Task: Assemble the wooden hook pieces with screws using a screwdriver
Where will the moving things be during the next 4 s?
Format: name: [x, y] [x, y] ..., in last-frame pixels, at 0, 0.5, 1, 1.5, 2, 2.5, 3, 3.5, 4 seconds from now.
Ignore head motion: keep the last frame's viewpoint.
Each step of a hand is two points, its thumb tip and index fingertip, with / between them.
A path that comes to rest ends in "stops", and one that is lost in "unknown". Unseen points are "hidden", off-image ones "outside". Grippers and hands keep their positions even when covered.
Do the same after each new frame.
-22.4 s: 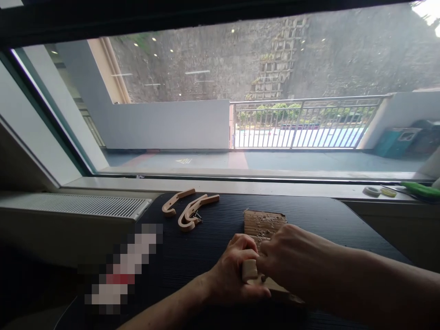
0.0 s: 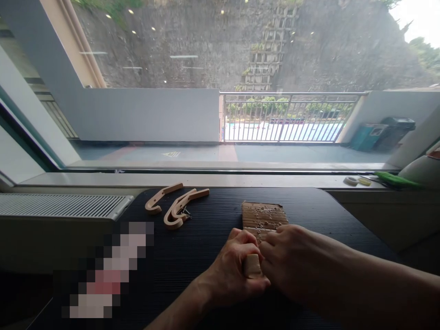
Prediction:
black-handled screwdriver: hidden [268, 271] [269, 268] [330, 252] [345, 265] [349, 271] [352, 264] [313, 266] [275, 269]
wooden hook with two screw holes: [258, 269] [268, 275] [271, 273] [281, 275] [285, 271] [286, 271] [288, 270] [279, 273] [271, 272]
left hand: [270, 288]/[264, 272] [271, 289]/[265, 271] [269, 287]/[266, 272] [259, 306]/[265, 245] [271, 300]/[270, 243] [273, 299]/[270, 242] [273, 290]/[269, 249] [272, 289]/[272, 265] [273, 288]/[270, 265]

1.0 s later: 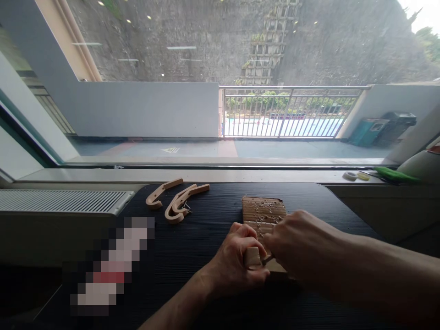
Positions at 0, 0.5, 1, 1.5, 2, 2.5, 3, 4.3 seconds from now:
black-handled screwdriver: [269, 259] [329, 244] [342, 257] [346, 262] [350, 255] [311, 258] [274, 260] [277, 258]
wooden hook with two screw holes: [270, 265] [280, 266] [284, 262] [284, 263] [286, 262] [278, 264] [271, 264] [276, 263]
left hand: [268, 278]/[265, 263] [259, 296]/[265, 238] [270, 289]/[270, 236] [272, 288]/[269, 235] [272, 280]/[269, 242] [271, 279]/[271, 257] [272, 278]/[269, 257] [271, 276]/[268, 259]
right hand: [287, 259]/[280, 263] [335, 255]/[329, 251] [329, 261]/[321, 250] [330, 265]/[323, 253] [350, 266]/[335, 250] unknown

